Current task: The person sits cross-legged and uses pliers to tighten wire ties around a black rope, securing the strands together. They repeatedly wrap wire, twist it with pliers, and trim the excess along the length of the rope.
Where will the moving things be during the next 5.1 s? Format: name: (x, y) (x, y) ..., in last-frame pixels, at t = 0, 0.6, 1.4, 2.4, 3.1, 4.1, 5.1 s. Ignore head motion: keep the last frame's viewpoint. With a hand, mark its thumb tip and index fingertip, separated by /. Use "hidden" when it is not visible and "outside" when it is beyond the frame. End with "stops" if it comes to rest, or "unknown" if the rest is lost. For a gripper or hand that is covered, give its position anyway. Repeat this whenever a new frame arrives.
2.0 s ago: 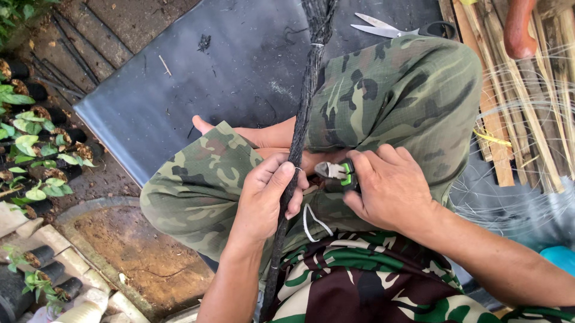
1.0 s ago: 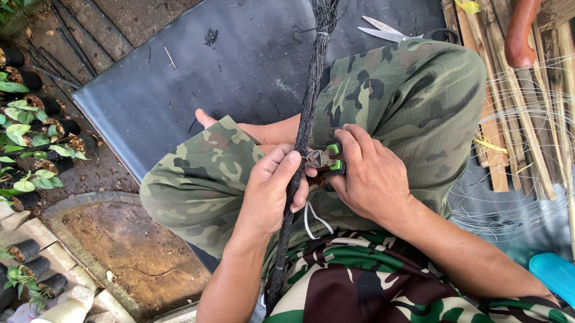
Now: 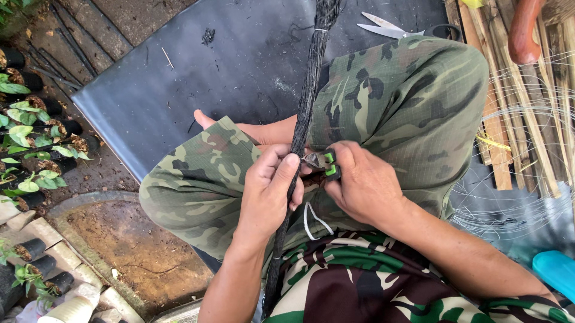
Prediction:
black fiber rope: (300, 139) (297, 137) (291, 135) (300, 143) (287, 144) (285, 130) (220, 129)
green and black pliers: (330, 165) (331, 169) (337, 171) (325, 171) (321, 174) (306, 161) (291, 101)
left hand: (291, 156)/(305, 156) (298, 163)/(303, 157) (287, 164)/(300, 158) (288, 166)/(304, 146) (276, 161)/(282, 139) (278, 156)/(287, 140) (127, 1)/(162, 10)
right hand: (330, 180)/(336, 146) (329, 186)/(323, 156) (332, 188)/(329, 178) (319, 184)/(328, 148) (323, 187)/(327, 149) (309, 172)/(315, 143) (240, 157)/(231, 169)

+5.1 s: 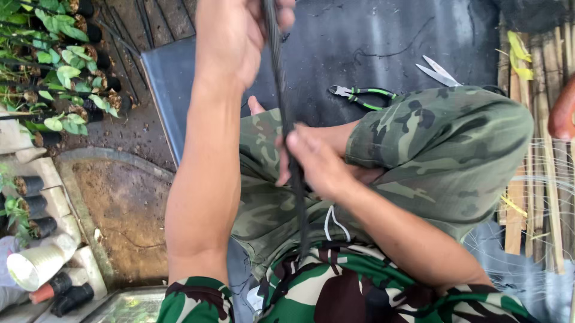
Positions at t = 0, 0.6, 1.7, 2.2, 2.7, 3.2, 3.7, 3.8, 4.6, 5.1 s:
black fiber rope: (283, 103) (277, 118) (286, 111) (285, 97) (271, 99) (282, 106) (267, 108) (267, 99) (271, 98) (281, 96)
left hand: outside (223, 42)/(252, 62) (282, 82)/(295, 124) (288, 82)/(297, 121) (284, 84)/(287, 116) (292, 92)/(297, 129) (279, 87)/(285, 124) (274, 92)/(280, 129) (281, 84)/(288, 118) (292, 88)/(296, 122)
right hand: (289, 136)/(273, 146) (312, 157)/(303, 177) (315, 166)/(321, 192) (314, 165)/(312, 171) (307, 169)/(310, 178) (317, 182)/(318, 186) (321, 184)/(315, 210) (333, 178)/(309, 202) (307, 178)/(312, 200) (313, 163)/(308, 159)

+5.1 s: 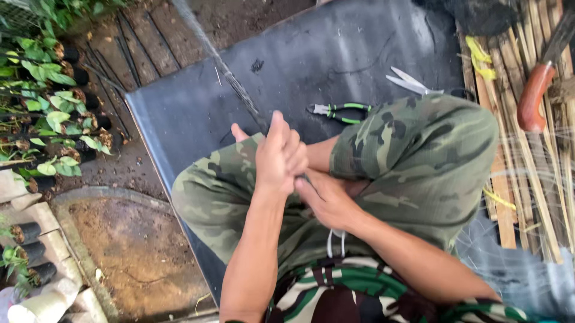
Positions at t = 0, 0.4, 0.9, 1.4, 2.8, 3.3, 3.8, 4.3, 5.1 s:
black fiber rope: (262, 124) (264, 125) (281, 122) (336, 118) (358, 111) (338, 121) (340, 120) (301, 109) (190, 164)
left hand: (271, 115)/(279, 146) (277, 117)/(283, 149) (292, 121)/(298, 154) (335, 171)/(338, 183) (333, 175)/(332, 176) (320, 169)/(328, 182) (320, 164)/(323, 163) (297, 136)/(304, 137) (238, 182)/(250, 181)
right hand: (299, 182)/(294, 179) (298, 181)/(311, 206) (305, 181)/(307, 188) (327, 100)/(324, 134) (356, 83)/(355, 120) (329, 145)/(317, 149) (327, 145)/(321, 145) (338, 150)/(323, 142) (312, 221)/(314, 200)

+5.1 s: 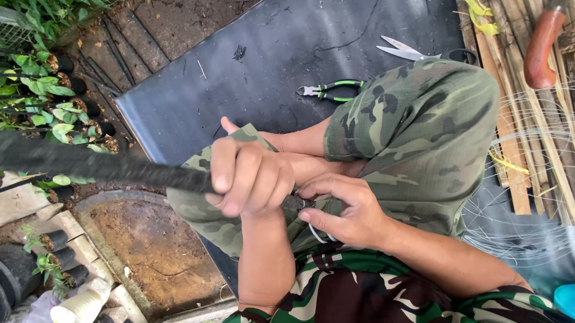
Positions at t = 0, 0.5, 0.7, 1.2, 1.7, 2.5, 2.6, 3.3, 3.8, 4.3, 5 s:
black fiber rope: (162, 175) (155, 219) (166, 199) (242, 104) (300, 74) (419, 138) (505, 133) (558, 157) outside (559, 166) (513, 151)
coil of thin silver wire: (526, 179) (526, 179) (526, 179) (526, 179) (535, 188) (525, 186) (528, 182) (574, 188) (574, 185) (562, 183) (558, 185)
left hand: (209, 191)/(222, 189) (198, 207)/(205, 223) (208, 208)/(228, 203) (253, 150)/(262, 151) (293, 153)/(298, 148) (373, 173)/(378, 169) (411, 178)/(415, 179) (444, 194)/(447, 192) (449, 200)/(462, 184) (443, 194)/(460, 179) (433, 185)/(440, 171)
right hand: (304, 216)/(305, 194) (301, 225)/(303, 208) (298, 217)/(299, 201) outside (514, 177)/(528, 174) (501, 201)/(499, 180) (502, 186)/(513, 162) (469, 198)/(476, 189) (463, 202)/(462, 192) (447, 193)/(448, 185) (449, 193)/(451, 190)

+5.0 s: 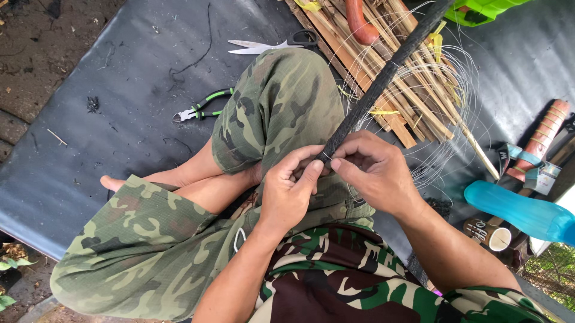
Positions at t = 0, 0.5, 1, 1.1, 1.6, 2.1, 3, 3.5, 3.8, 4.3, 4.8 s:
black fiber rope: (364, 106) (352, 105) (341, 107) (338, 107) (343, 99) (338, 126) (300, 110) (308, 117) (305, 118) (308, 119) (296, 116)
green and black pliers: (203, 107) (203, 107) (203, 107) (203, 107) (203, 107) (192, 117) (354, 199) (320, 199) (319, 199) (318, 197) (328, 184)
coil of thin silver wire: (411, 117) (412, 114) (412, 115) (410, 114) (392, 124) (374, 114) (385, 128) (401, 127) (403, 128) (403, 128) (385, 122)
left hand: (321, 164)/(323, 148) (321, 158)/(321, 152) (313, 159)/(310, 152) (312, 158)/(308, 151) (303, 165)/(301, 159) (285, 191)/(280, 181) (280, 166)/(279, 161) (291, 165)/(287, 158) (291, 164)/(289, 159) (292, 166)/(289, 161) (280, 164)/(277, 158)
right hand: (337, 165)/(338, 161) (332, 161)/(335, 159) (324, 160)/(325, 154) (322, 158)/(325, 154) (322, 163)/(321, 158) (206, 126)/(199, 105) (357, 215)/(338, 202) (328, 218)/(309, 208) (326, 217)/(308, 207) (321, 212)/(309, 211) (317, 198)/(318, 196)

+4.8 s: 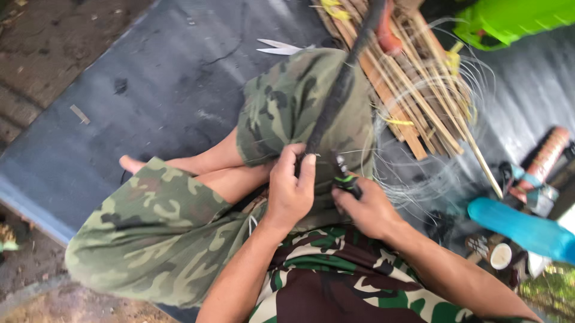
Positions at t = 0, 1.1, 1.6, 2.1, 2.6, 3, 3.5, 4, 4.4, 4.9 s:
black fiber rope: (331, 109) (203, 144) (187, 166) (176, 177) (179, 175) (181, 175) (188, 171) (195, 167) (194, 168) (215, 153)
green and black pliers: (347, 182) (256, 174) (256, 167) (250, 168) (246, 168) (245, 168) (248, 167) (252, 168) (256, 176) (268, 191)
left hand: (310, 154)/(306, 149) (224, 198)/(225, 189) (207, 205)/(217, 197) (196, 208)/(209, 206) (197, 206)/(209, 206) (199, 208)/(212, 205) (204, 207)/(217, 207) (207, 207)/(221, 208) (208, 205)/(216, 200) (212, 201)/(210, 196)
right hand: (336, 194)/(336, 193) (232, 195)/(231, 184) (239, 187)/(236, 175) (268, 171)/(227, 149) (256, 172)/(218, 148) (256, 170)/(218, 146) (262, 168)/(220, 146) (263, 166)/(229, 148) (258, 181)/(241, 166) (267, 222)/(262, 190)

